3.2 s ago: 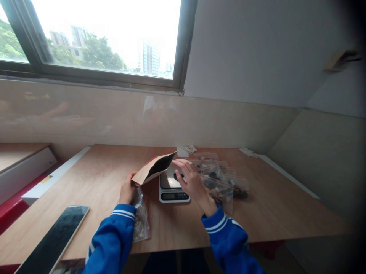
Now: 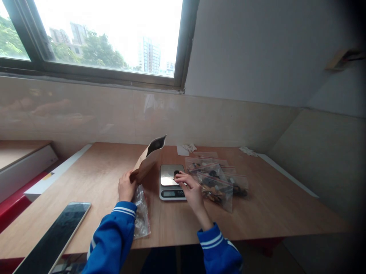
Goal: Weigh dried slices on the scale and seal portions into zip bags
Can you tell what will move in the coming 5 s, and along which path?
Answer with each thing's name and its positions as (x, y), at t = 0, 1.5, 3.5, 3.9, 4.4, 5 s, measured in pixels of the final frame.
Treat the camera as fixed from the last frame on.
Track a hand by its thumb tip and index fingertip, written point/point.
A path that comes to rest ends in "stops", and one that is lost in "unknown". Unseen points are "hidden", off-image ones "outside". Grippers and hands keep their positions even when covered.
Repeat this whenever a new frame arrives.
kraft paper pouch with red label: (149, 161) (155, 168) (153, 179) (152, 173) (153, 169) (142, 155)
handful of brown dried slices: hidden hidden hidden hidden (173, 169) (181, 177)
tan dried slices: (175, 180) (168, 174) hidden hidden (169, 177) (169, 177)
right hand: (180, 180)/(176, 182) (170, 171)/(164, 174) (154, 191)/(144, 182) (160, 186)/(147, 183) (177, 173)/(177, 169) (181, 179)/(180, 172)

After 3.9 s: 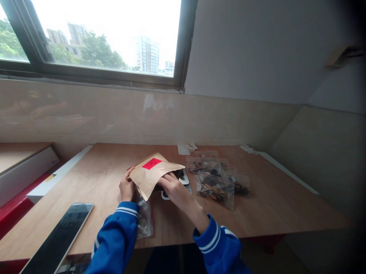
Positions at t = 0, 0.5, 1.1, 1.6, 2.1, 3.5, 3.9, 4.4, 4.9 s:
kraft paper pouch with red label: (153, 173) (154, 169) (143, 155) (141, 153) (141, 153) stops
dark dried slice: (178, 170) (178, 170) (178, 170) (178, 170) (178, 170) (178, 170) (174, 163) (169, 169) (167, 169)
handful of brown dried slices: hidden (175, 169) (182, 176) (182, 178) (182, 178) (182, 178) (182, 178) (181, 177) (180, 175)
right hand: (162, 185)/(149, 183) (179, 172)/(178, 169) (182, 178)/(181, 171) (186, 174)/(184, 171) (185, 171)/(183, 169) (189, 173)/(185, 171) (179, 162)/(175, 162) (171, 164)/(170, 166) (177, 168)/(172, 169)

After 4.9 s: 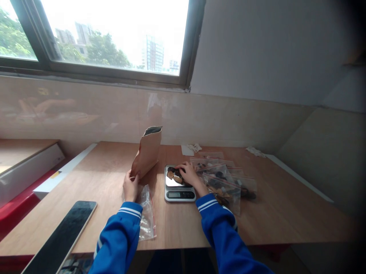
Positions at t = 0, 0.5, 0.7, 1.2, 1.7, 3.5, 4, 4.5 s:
kraft paper pouch with red label: (148, 153) (149, 153) (148, 153) (148, 153) (151, 155) (165, 181) (163, 180) (157, 177)
right hand: (181, 169)/(176, 169) (179, 174)/(178, 171) (178, 173)/(178, 171) (189, 171)/(184, 171) (193, 161)/(186, 159) unknown

